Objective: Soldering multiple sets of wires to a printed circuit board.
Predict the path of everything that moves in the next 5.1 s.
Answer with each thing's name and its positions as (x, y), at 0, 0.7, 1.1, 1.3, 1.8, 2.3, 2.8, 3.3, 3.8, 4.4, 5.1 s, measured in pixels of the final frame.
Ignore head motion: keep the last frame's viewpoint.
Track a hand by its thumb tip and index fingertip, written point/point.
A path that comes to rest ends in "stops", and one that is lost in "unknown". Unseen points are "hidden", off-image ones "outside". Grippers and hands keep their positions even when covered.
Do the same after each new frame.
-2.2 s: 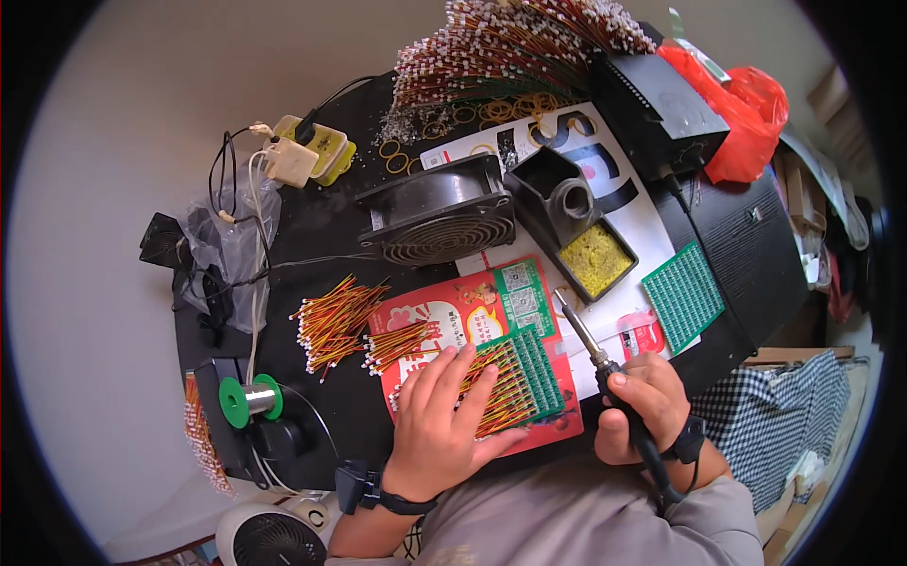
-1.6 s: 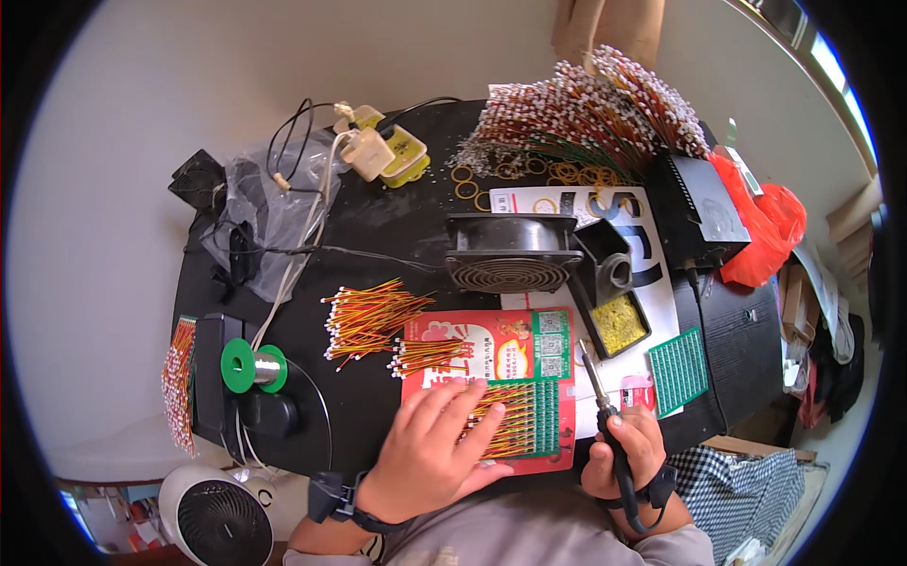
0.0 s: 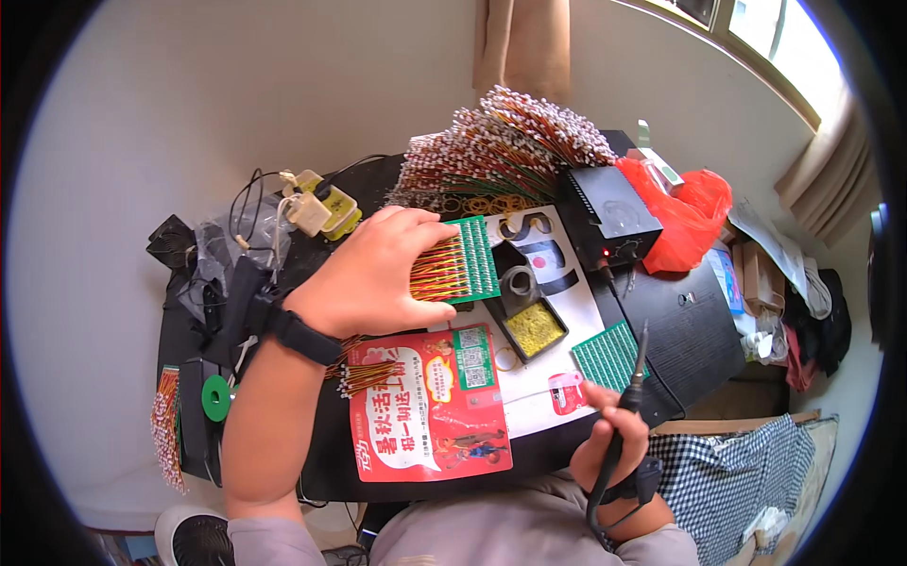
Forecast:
black-handled soldering iron: (629, 402) (642, 370) (640, 411) (541, 434) (472, 419) (482, 413) (500, 417) (519, 421) (506, 416) (526, 394) (580, 377)
bare green circuit board: (608, 359) (610, 364) (587, 374) (500, 406) (464, 424) (459, 429) (463, 421) stops
red-yellow-black wire set with white plug: hidden hidden hidden hidden hidden hidden hidden hidden (393, 408) (426, 422) (430, 418)
left hand: (444, 309)/(455, 226) (384, 435)/(357, 375) (412, 446)/(406, 409) (397, 438)/(387, 403) (374, 410)/(374, 378) (372, 390)/(382, 370) (370, 396)/(377, 383) (371, 395)/(372, 385) (384, 413)/(384, 404) (411, 424)/(413, 411) (409, 420)/(417, 408)
right hand: (598, 417)/(619, 406) (608, 392)/(628, 370) (603, 413)/(606, 409) (517, 442)/(519, 444) (428, 468)/(455, 432) (465, 458)/(465, 427) (468, 458)/(475, 430) (477, 449)/(490, 433) (472, 444)/(481, 428) (526, 445)/(542, 379) (569, 401)/(607, 364)

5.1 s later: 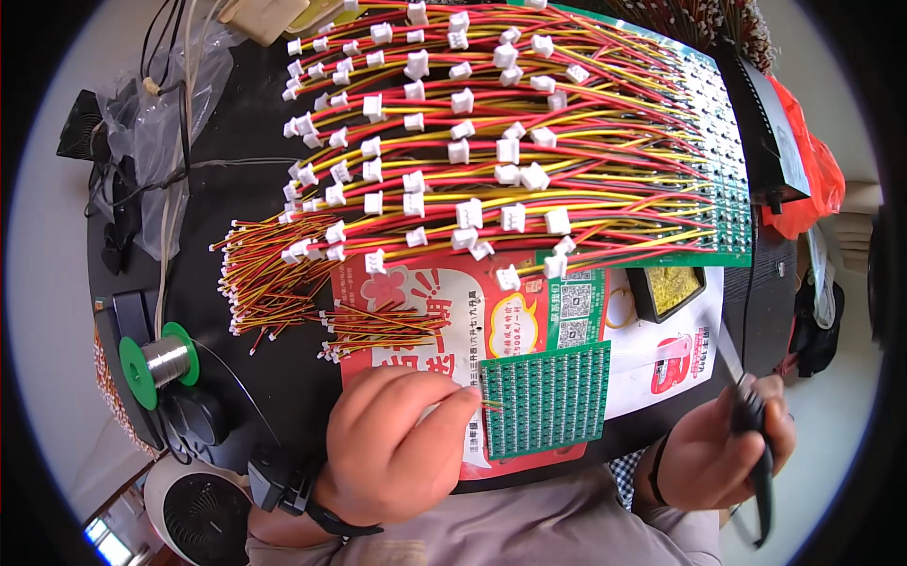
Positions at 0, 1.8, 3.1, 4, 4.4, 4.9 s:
black-handled soldering iron: (748, 410) hidden (596, 448) (606, 443) (583, 437) (574, 435)
red-yellow-black wire set with white plug: (488, 405) hidden (465, 379) (475, 375) (468, 370) (464, 370)
left hand: (445, 400)/(467, 392) (442, 393)/(451, 362) (452, 410)/(469, 398) (464, 406)/(478, 382) (448, 395)/(473, 377) (445, 396)/(467, 377)
right hand: (738, 457)/(776, 400) (552, 471)/(584, 419) (586, 467)/(621, 423) (588, 455)/(627, 423) (567, 451)/(604, 415) (559, 451)/(596, 415)

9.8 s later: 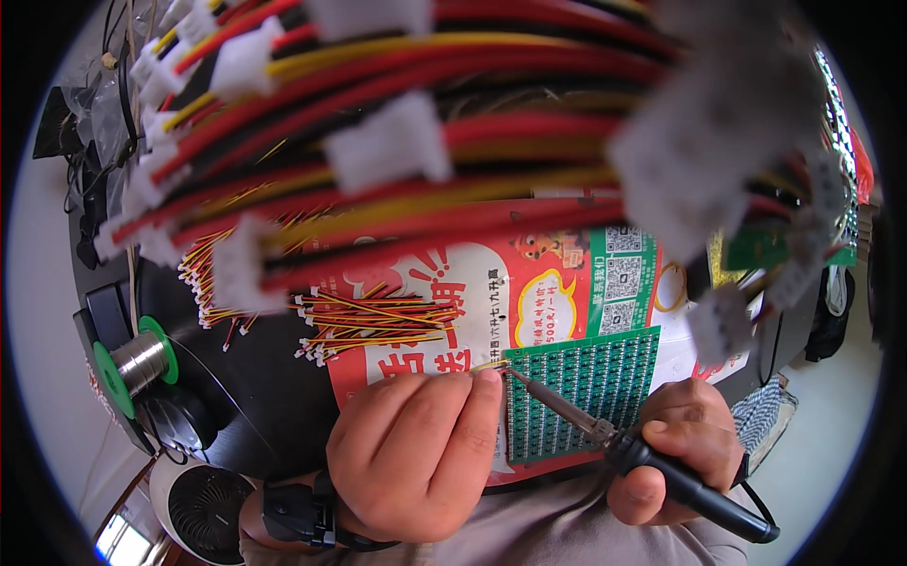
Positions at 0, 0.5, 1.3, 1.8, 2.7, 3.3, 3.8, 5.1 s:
black-handled soldering iron: (626, 451) (623, 454) (748, 472) (814, 234) (793, 369) (690, 417) (596, 419) (605, 426)
green circuit board full of wires: (602, 127) (602, 127) (602, 127) (569, 45) (788, 289) (797, 295) stops
left hand: (456, 400)/(487, 373) (460, 400)/(486, 375) (468, 387)/(491, 373) (466, 377)/(486, 364) (458, 377)/(481, 374) (471, 388)/(496, 373) (441, 412)/(480, 382) (388, 382)/(377, 362)
right hand: (612, 497)/(657, 427) (599, 496)/(650, 430) (651, 520)/(723, 510) (774, 273)/(798, 266) (783, 357)/(790, 354) (641, 442)/(659, 432) (545, 444)/(552, 441) (549, 449)/(566, 448)

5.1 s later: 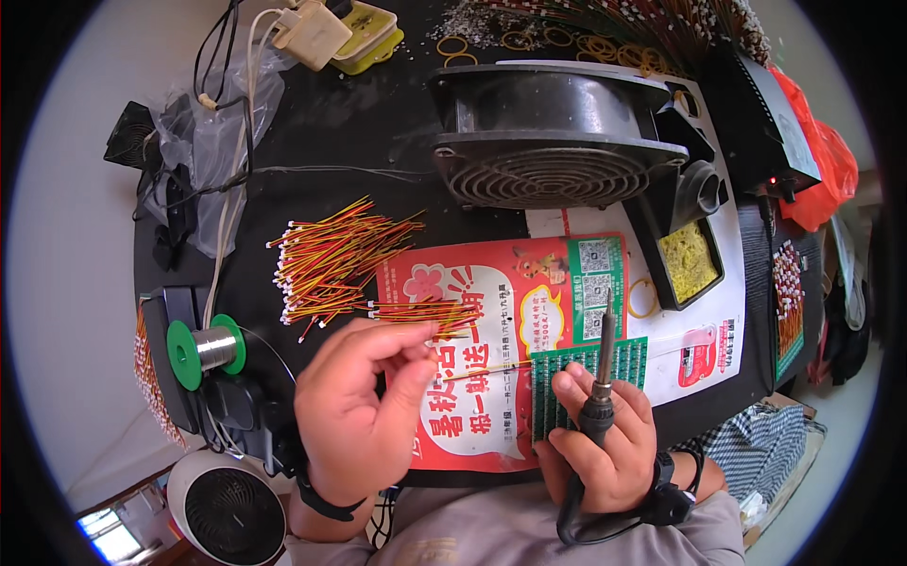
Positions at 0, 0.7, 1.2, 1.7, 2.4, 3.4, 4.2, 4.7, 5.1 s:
black-handled soldering iron: (597, 415) (671, 406) (661, 428) (632, 435) (622, 436) stops
red-yellow-black wire set with white plug: hidden (476, 374) (499, 394) (525, 392) (520, 374) stops
left hand: (427, 355)/(421, 337) (481, 405)/(484, 379) (482, 401)/(489, 393) (488, 402)/(512, 381) (497, 401)/(518, 376) (496, 402)/(518, 373) (491, 402)/(518, 381) stops
right hand: (551, 439)/(562, 428) (654, 501)/(698, 385) (631, 482)/(677, 401) (609, 451)/(644, 416) (601, 459)/(637, 421) (594, 460)/(636, 421) (596, 457)/(639, 420) (588, 457)/(631, 419) (597, 466)/(638, 424)

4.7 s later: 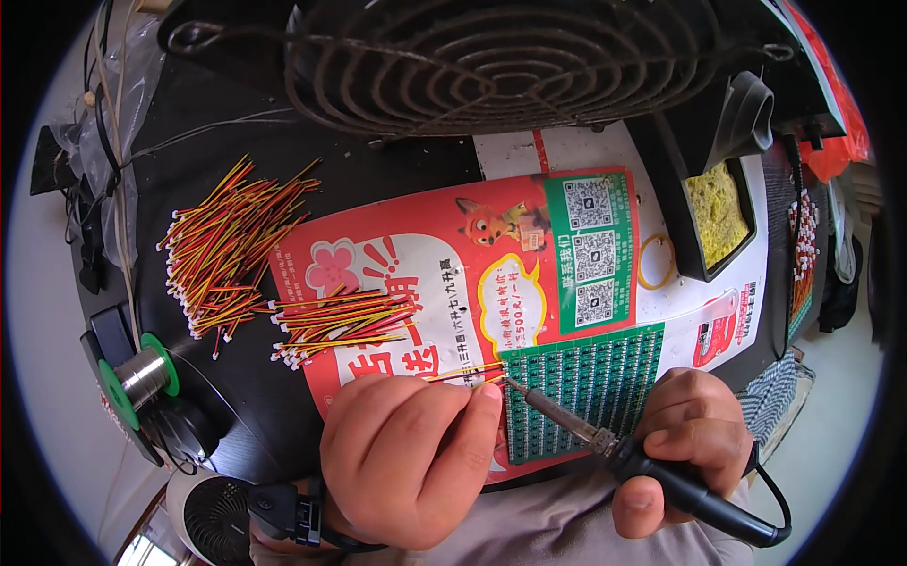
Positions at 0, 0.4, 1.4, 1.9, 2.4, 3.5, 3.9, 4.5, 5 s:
black-handled soldering iron: (628, 458) (630, 461) (633, 460) (651, 465) (663, 465) (662, 456) (664, 456) (660, 456) (654, 460)
red-yellow-black wire set with white plug: (489, 382) (487, 381) (489, 381) (492, 381) (447, 397) stops
red-yellow-black wire set with white plug: hidden hidden hidden hidden hidden (354, 414) (393, 413) (371, 424) (482, 449)
left hand: (457, 410)/(492, 389) (463, 412)/(493, 387) (465, 412)/(495, 389) (472, 411)/(494, 386) (376, 389)/(393, 372) (374, 427)/(384, 411) (406, 445)/(389, 397) (398, 449)/(406, 432) (463, 440)/(493, 429)
right hand: (592, 494)/(649, 440) (603, 502)/(657, 445) (597, 493)/(653, 438) (627, 506)/(674, 444) (657, 499)/(693, 437) (649, 484)/(692, 429) (660, 480)/(692, 430) (645, 479)/(687, 431) (637, 481)/(683, 432)

